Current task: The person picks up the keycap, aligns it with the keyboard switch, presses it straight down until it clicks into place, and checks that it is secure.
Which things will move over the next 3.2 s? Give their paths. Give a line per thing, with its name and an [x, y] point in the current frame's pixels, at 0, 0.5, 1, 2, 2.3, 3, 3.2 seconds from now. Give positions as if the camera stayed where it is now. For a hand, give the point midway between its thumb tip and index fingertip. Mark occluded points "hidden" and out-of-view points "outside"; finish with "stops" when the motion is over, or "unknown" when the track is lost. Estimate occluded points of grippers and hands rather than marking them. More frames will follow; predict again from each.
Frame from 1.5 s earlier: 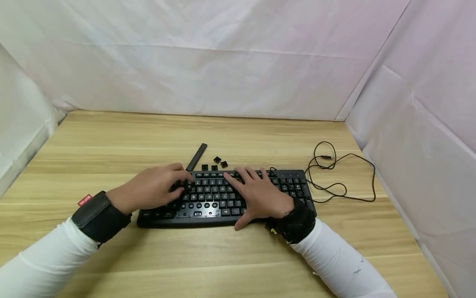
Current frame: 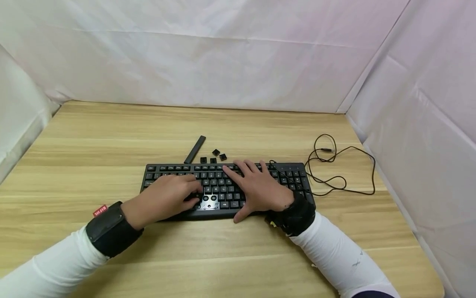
left hand: [199, 200] [198, 201] [198, 201] [197, 200] [198, 204] [194, 163] [193, 153]

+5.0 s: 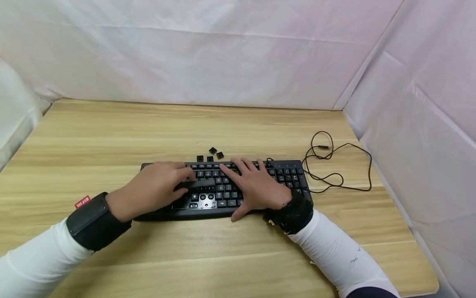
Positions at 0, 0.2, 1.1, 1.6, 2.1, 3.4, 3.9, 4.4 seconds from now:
long black spacebar keycap: [197, 184] [200, 195] [197, 204] [197, 204] [196, 204] [196, 205] stops
left hand: [189, 187] [191, 199] [190, 209] [195, 208] [194, 209] [194, 209] [195, 169] unknown

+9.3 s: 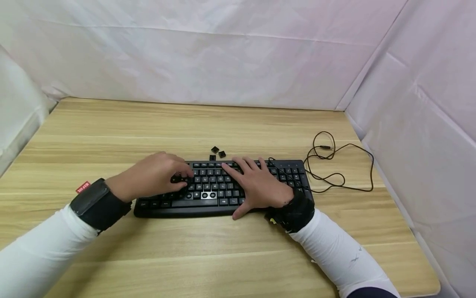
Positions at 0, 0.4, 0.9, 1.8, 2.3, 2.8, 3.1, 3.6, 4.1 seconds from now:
small black keycap: [187, 180] [184, 192] [181, 195] stops
left hand: [188, 183] [182, 195] [178, 199] [178, 200] [178, 201] [178, 203] [184, 195] [185, 190] unknown

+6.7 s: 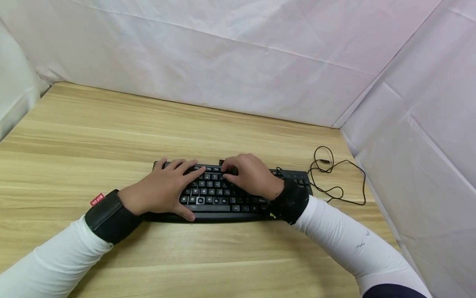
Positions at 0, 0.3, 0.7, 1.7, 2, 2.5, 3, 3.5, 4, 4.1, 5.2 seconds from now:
small black keycap: hidden [227, 177] [225, 176] [225, 184] [226, 185] [226, 182] [227, 183] [226, 189] [224, 197] stops

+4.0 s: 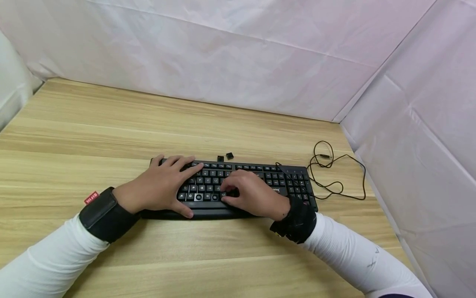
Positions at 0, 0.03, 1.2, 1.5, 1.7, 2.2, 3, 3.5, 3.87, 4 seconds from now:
right hand: [220, 198] [220, 198] [221, 200] [221, 200] [221, 200] [221, 198] [223, 202] [223, 200] [231, 171] unknown

